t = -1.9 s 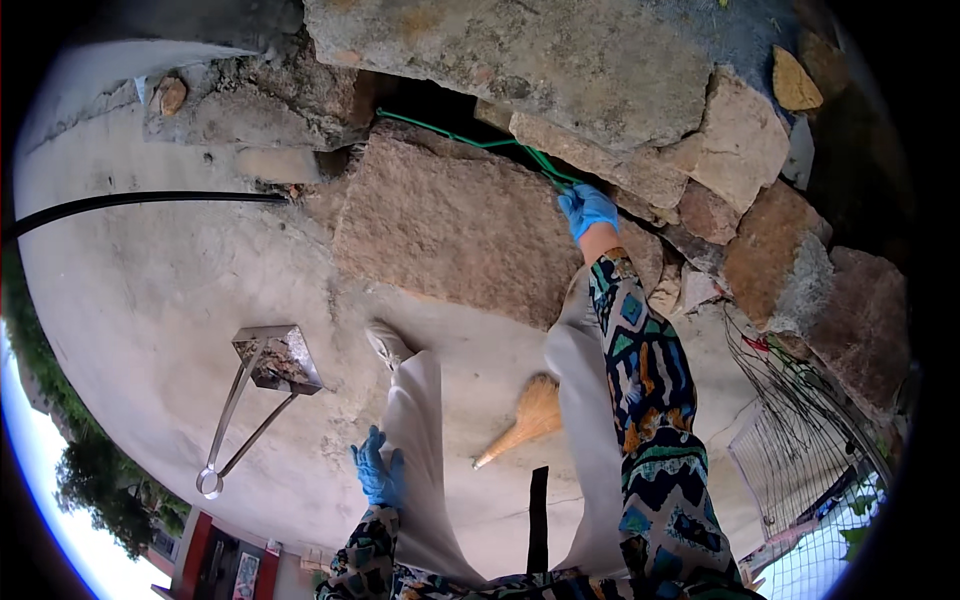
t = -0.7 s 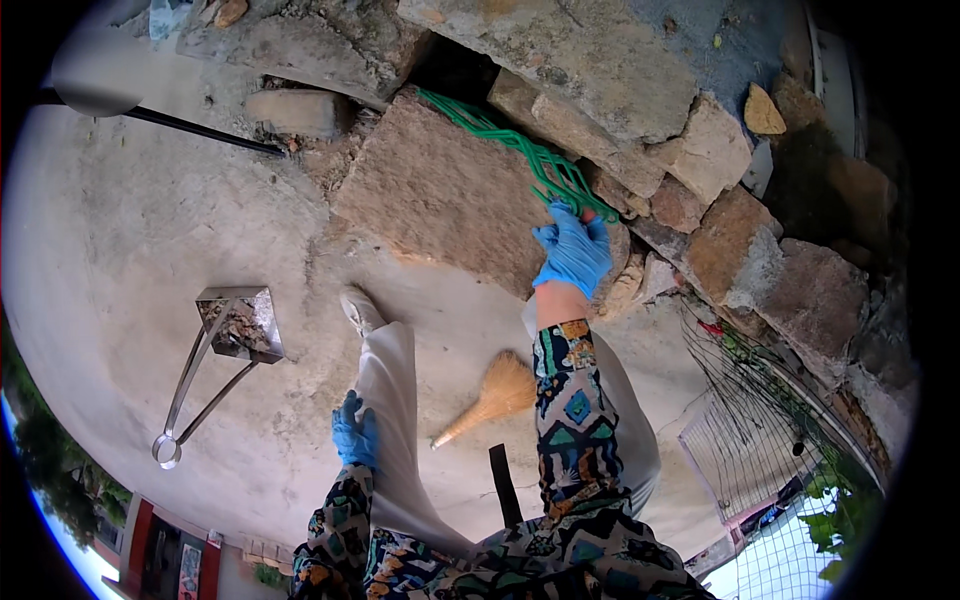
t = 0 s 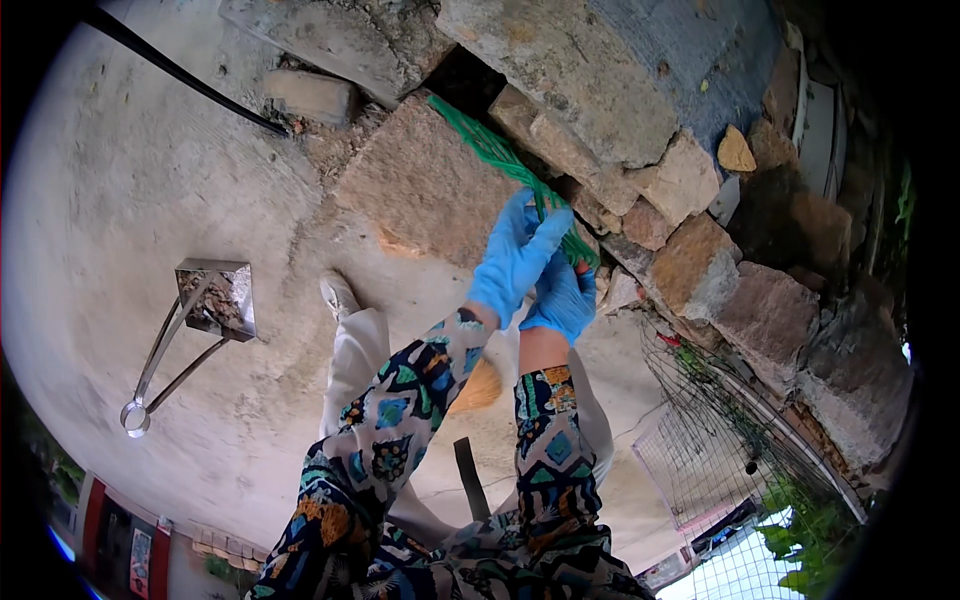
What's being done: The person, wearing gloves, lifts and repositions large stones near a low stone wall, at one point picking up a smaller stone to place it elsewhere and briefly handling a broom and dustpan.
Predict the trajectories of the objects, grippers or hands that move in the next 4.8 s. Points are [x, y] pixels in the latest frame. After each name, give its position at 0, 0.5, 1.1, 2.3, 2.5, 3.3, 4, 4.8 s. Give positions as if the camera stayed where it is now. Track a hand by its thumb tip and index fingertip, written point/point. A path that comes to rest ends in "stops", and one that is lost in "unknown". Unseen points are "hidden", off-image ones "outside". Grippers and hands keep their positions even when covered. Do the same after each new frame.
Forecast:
green wire grid: [507, 162] [507, 124] [464, 104] [497, 103] [491, 96] [491, 107] stops
large pinkish stone slab: [427, 183] [427, 183] [427, 183] [427, 183] [427, 183] [427, 183] [465, 204] [465, 220]
left hand: [560, 219]/[540, 196] [458, 85]/[460, 83] [439, 259]/[442, 242] [389, 301]/[397, 289] [383, 301]/[391, 289] [295, 260]/[311, 261] [335, 178]/[352, 188] [309, 175]/[328, 195]
right hand: [558, 253]/[575, 254] [472, 111]/[496, 102] [498, 150]/[489, 125] [537, 161]/[544, 157] [537, 126]/[534, 127] [456, 286]/[440, 292] [478, 266]/[454, 253] [464, 270]/[430, 262]

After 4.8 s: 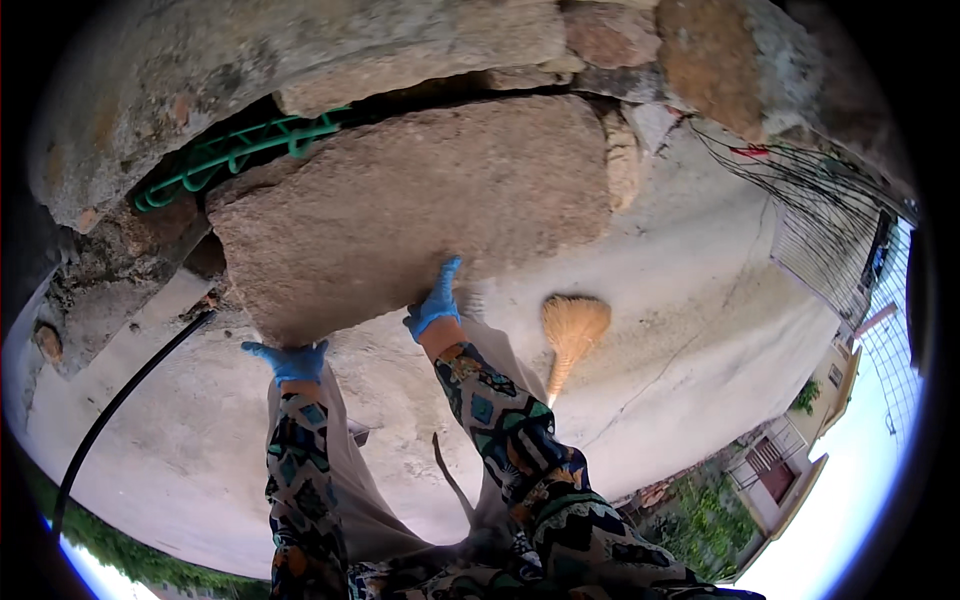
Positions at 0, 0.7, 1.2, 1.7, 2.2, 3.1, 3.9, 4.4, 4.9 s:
green wire grid: [233, 154] [233, 154] [233, 154] [233, 154] [233, 154] [233, 154] [233, 154] [233, 154] [242, 135]
flat pale grey stone: [653, 124] [653, 124] [653, 124] [652, 134] [577, 229] outside hidden hidden hidden
thin reddish stone shard: hidden hidden hidden hidden hidden hidden hidden [615, 164] [376, 124]
left hand: [246, 345]/[284, 322] [379, 460]/[329, 445] [169, 163]/[228, 145] [173, 144]/[226, 117] [179, 121]/[243, 109] [207, 88]/[255, 113] [172, 93]/[247, 115] [178, 87]/[238, 104] [155, 138]/[218, 97]
right hand: [455, 265]/[423, 278] [639, 170]/[631, 174] [660, 133]/[648, 130] [660, 151]/[651, 151] [604, 233]/[612, 236] outside [632, 109]/[632, 109] [630, 180]/[626, 175] [386, 112]/[392, 119]

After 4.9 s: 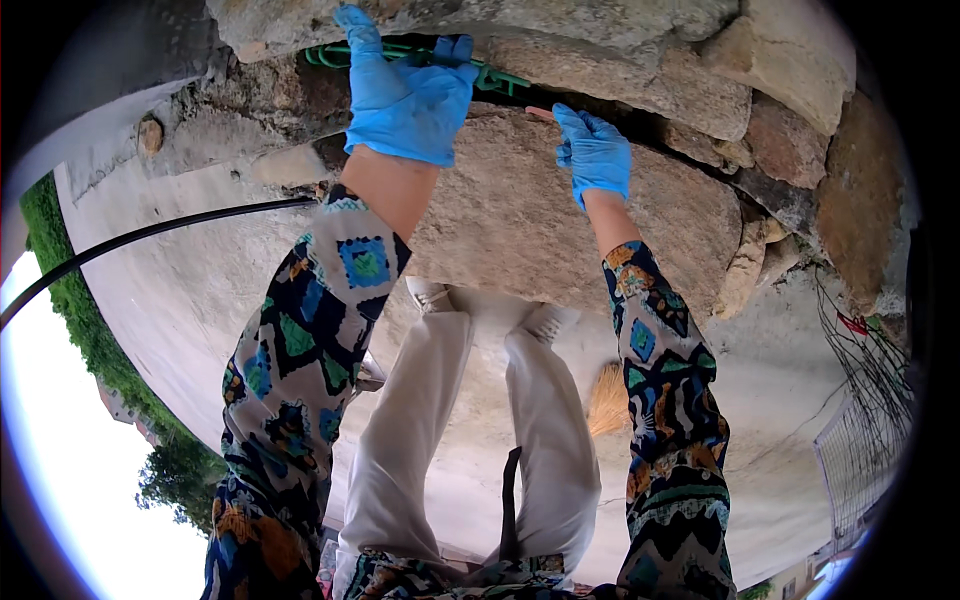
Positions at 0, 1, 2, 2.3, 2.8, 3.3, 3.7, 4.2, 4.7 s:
green wire grid: [420, 60] [395, 61] [400, 55] [410, 56] [407, 59] [394, 66] [439, 59] stops
thin reddish stone shard: [543, 115] [505, 106] [504, 103] hidden hidden hidden hidden hidden hidden
left hand: [344, 17]/[414, 16] [373, 41]/[411, 32] [412, 53]/[441, 42] [415, 40]/[443, 32] [446, 55]/[445, 54] [434, 86]/[445, 78] [488, 300]/[467, 263] [429, 372]/[414, 338] [447, 390]/[441, 356]
right hand: [557, 109]/[559, 119] [535, 116]/[531, 108] [505, 104]/[531, 107] [507, 98]/[535, 111] [544, 102]/[570, 114] [552, 151]/[562, 150] [583, 348]/[583, 346] [697, 325]/[700, 327] [790, 214]/[783, 194]

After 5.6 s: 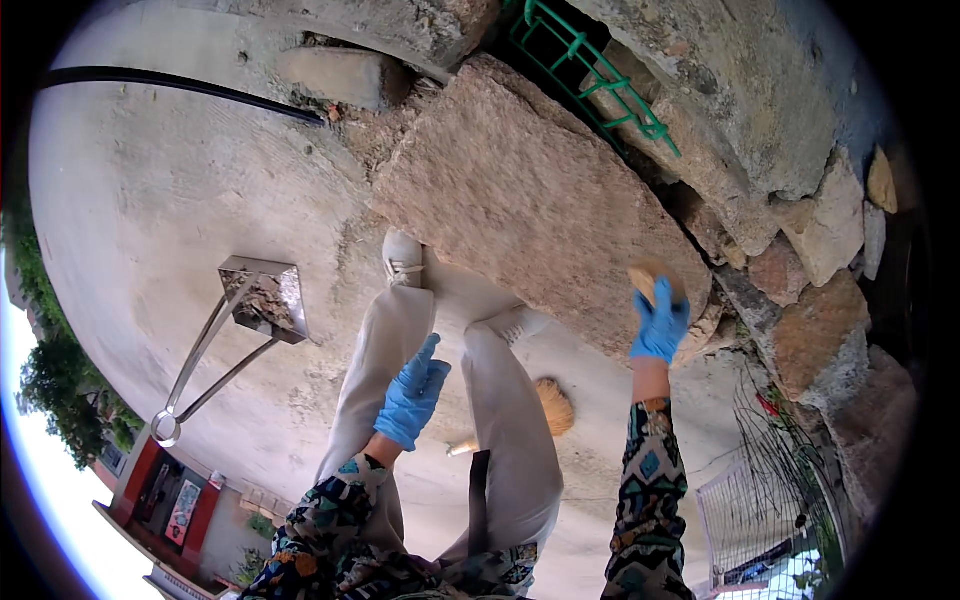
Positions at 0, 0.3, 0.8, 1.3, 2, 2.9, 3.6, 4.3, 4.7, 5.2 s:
small rounded tan stone: [654, 283] [619, 153] [630, 144] [630, 147] [586, 141] [593, 113] stops
left hand: [441, 377]/[435, 343] [433, 376]/[427, 342] [436, 374]/[428, 340] [442, 375]/[437, 340] [438, 369]/[435, 337] [435, 362]/[433, 330] [423, 359]/[425, 333] [306, 356]/[317, 325] [221, 439]/[231, 436] [272, 458]/[275, 442]
right hand: [663, 280]/[667, 277] [630, 148]/[644, 160] [625, 140]/[650, 151] [621, 147]/[640, 153] [614, 134]/[595, 156] [600, 95]/[590, 120] [552, 345]/[549, 357] [419, 540]/[414, 540] [497, 534]/[491, 531] [551, 526]/[544, 521]

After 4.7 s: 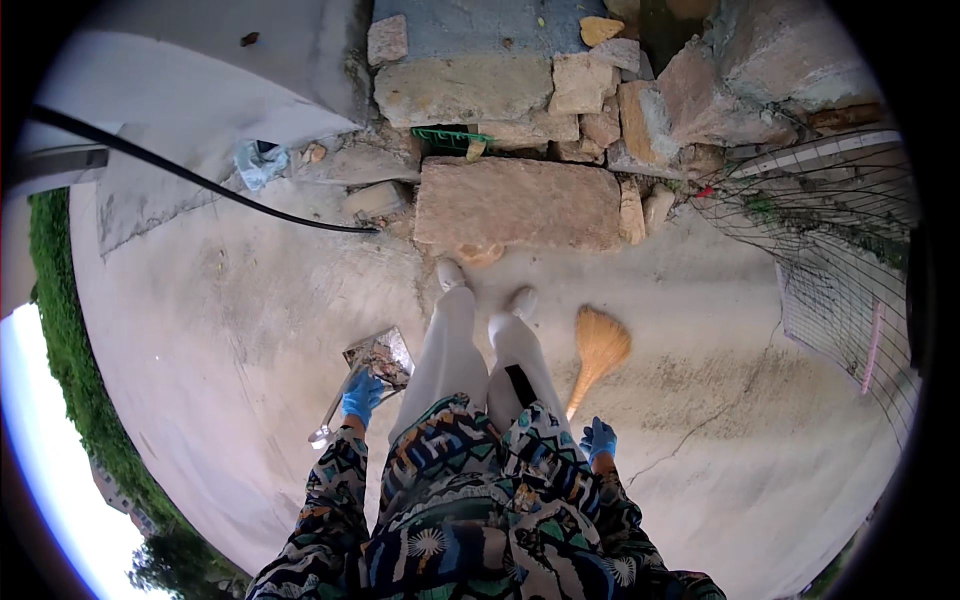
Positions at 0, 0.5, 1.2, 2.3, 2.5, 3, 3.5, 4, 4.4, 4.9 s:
straw hand broom: [597, 352] [597, 352] [597, 352] [597, 352] [597, 352] [602, 355] [590, 364] [552, 304] [467, 355] [445, 332]
left hand: [367, 372]/[373, 375] [402, 385]/[403, 377] [392, 415]/[401, 418] [401, 475]/[402, 470] [405, 488]/[409, 488] [393, 502]/[392, 501] [393, 517]/[393, 513] [414, 511]/[414, 503] [421, 504]/[422, 498] [422, 422]/[424, 414]
right hand: [595, 418]/[592, 423] [625, 381]/[622, 386] [616, 342]/[614, 347] [566, 448]/[583, 440] [563, 469]/[575, 465] [566, 410]/[587, 410] [561, 416]/[573, 421] [552, 353]/[558, 352] [508, 393]/[515, 393] [523, 355]/[527, 335]

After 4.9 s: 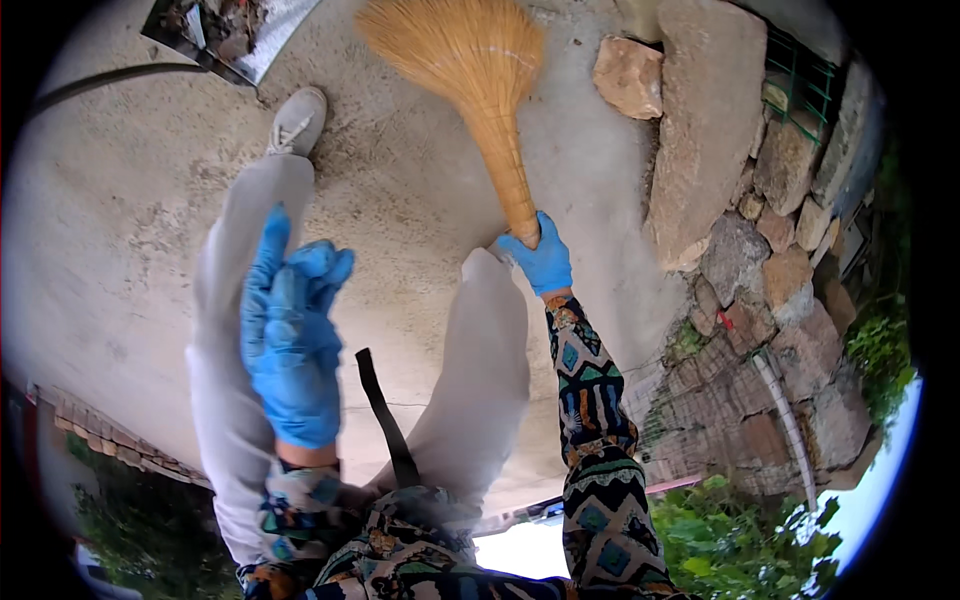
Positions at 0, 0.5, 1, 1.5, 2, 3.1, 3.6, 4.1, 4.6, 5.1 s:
straw hand broom: [473, 75] [472, 90] [483, 106] stops
oblong beige stone: [687, 276] [687, 276] [687, 276] [685, 261] [669, 262] [620, 149] [632, 144] [632, 148] [647, 167] [647, 167]
left hand: [293, 275]/[291, 226] [442, 153]/[432, 139] [465, 112]/[458, 88] [484, 111]/[478, 86] [487, 143]/[481, 121] [576, 155]/[563, 133] [617, 137]/[609, 108] [609, 140]/[601, 114] [523, 124]/[518, 104] [504, 106]/[502, 86]
right hand: [504, 240]/[530, 220] [518, 202]/[533, 184] [653, 274]/[652, 286] [679, 251]/[671, 269] [670, 255]/[673, 276] [593, 183]/[603, 182] [632, 165]/[607, 151] [616, 155]/[606, 149] [539, 167]/[537, 165] [684, 257]/[688, 271]

